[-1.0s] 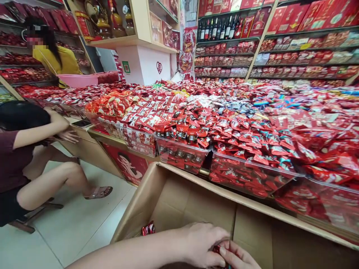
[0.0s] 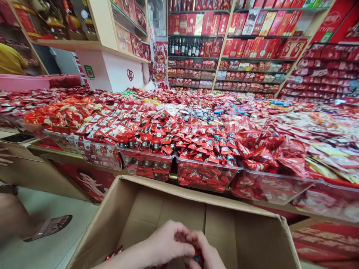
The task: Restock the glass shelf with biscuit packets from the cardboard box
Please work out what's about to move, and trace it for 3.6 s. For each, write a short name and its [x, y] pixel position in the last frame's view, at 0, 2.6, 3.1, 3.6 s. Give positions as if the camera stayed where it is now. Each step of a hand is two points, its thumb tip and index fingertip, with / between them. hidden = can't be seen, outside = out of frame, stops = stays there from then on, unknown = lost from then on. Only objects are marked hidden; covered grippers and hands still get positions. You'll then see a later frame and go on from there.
small red biscuit packet: [182, 239] [190, 111] [191, 114] hidden
red and blue biscuit packet: [197, 258] hidden hidden [209, 213]
left hand: [199, 253]/[195, 244] [194, 114]/[193, 114] [197, 115]/[196, 116] [216, 188]/[219, 182]

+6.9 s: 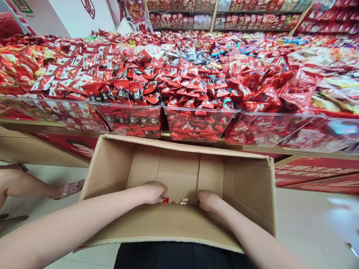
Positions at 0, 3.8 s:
left hand: [167, 199]/[167, 196] [171, 183]/[171, 182]
right hand: [198, 204]/[199, 205] [189, 194]/[190, 193]

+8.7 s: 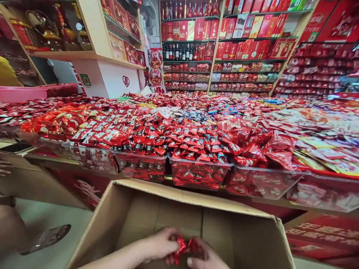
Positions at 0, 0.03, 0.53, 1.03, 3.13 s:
small red biscuit packet: [179, 249] [183, 248] [188, 233] [182, 225] [183, 212]
red and blue biscuit packet: hidden hidden [192, 244] [194, 232] hidden
left hand: [186, 249]/[184, 243] [188, 247]/[186, 238] [189, 221]/[193, 232] [195, 230]/[192, 228] [188, 225]/[184, 210]

